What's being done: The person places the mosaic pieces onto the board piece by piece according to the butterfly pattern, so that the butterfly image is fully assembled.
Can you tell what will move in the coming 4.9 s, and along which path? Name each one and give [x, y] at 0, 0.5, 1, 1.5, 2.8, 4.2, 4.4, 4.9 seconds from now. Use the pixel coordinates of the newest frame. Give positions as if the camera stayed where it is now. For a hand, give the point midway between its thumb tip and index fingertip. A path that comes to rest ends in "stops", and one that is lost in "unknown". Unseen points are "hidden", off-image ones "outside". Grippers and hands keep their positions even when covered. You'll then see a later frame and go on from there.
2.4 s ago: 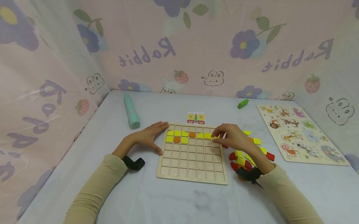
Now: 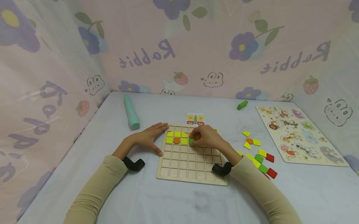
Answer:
yellow square tile: [263, 153] [263, 153] [263, 153] hidden [258, 146] [200, 142] stops
right hand: [192, 143] [192, 143] [210, 139] [246, 143] [259, 149] [200, 144] [202, 144] [231, 140]

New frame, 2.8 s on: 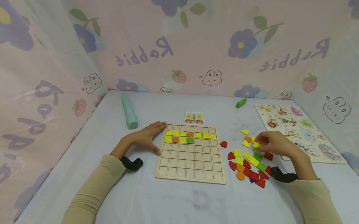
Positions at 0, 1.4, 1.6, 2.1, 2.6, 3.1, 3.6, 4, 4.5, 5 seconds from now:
yellow square tile: [256, 144] [198, 141] stops
orange round tile: [248, 139] [248, 139] [248, 139] [248, 139] [248, 139] [247, 139] [229, 135] [209, 142] stops
right hand: [258, 147] [199, 142] [200, 143] [230, 138] [251, 140] [249, 140] [230, 136] [209, 142] [206, 143] [231, 138]

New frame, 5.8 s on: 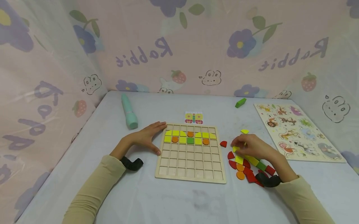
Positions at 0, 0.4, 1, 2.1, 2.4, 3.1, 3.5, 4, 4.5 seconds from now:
yellow square tile: [236, 149] [237, 148] [216, 143] stops
yellow quarter-circle tile: [245, 131] [245, 131] [245, 131] [243, 132] [243, 133] [240, 131] [240, 132] [228, 132] [187, 140]
right hand: [236, 151] [239, 150] [218, 144] [227, 134] [246, 131] [240, 132] [242, 134] [229, 134] [188, 141]

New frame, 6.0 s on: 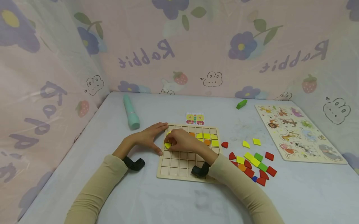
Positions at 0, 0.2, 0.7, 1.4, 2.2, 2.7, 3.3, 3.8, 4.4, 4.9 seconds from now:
yellow square tile: [249, 156] [249, 156] [249, 156] [249, 156] [247, 155] [247, 151] [235, 144] [186, 144] [176, 146] [176, 147]
right hand: [168, 147] [168, 147] [169, 146] [220, 144] [249, 157] [246, 154] [236, 146] [187, 147] [177, 147] [176, 148]

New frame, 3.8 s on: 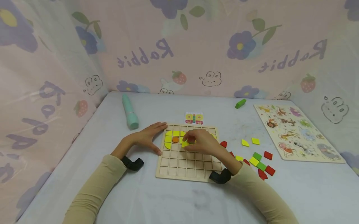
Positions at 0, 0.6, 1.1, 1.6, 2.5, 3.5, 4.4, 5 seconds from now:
yellow square tile: [185, 144] [175, 145] stops
yellow square tile: [255, 141] [255, 141] [255, 141] [255, 141] [255, 141] [253, 137] [186, 143] [183, 147]
right hand: [186, 146] [175, 146] [175, 148] [182, 143] [251, 141] [254, 139] [187, 146] [183, 149]

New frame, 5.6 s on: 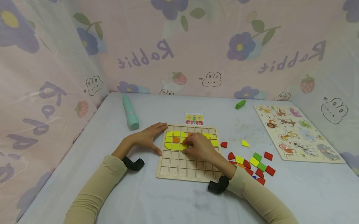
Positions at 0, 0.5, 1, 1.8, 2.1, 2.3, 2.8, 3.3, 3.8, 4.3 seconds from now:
green square tile: [257, 157] [257, 157] [257, 157] [257, 156] [257, 156] [258, 154] [242, 146] [199, 147] [192, 146] [191, 148]
right hand: [183, 149] [204, 145] [249, 153] [259, 158] [259, 157] [259, 156] [243, 148] [201, 149] [193, 149] [192, 149]

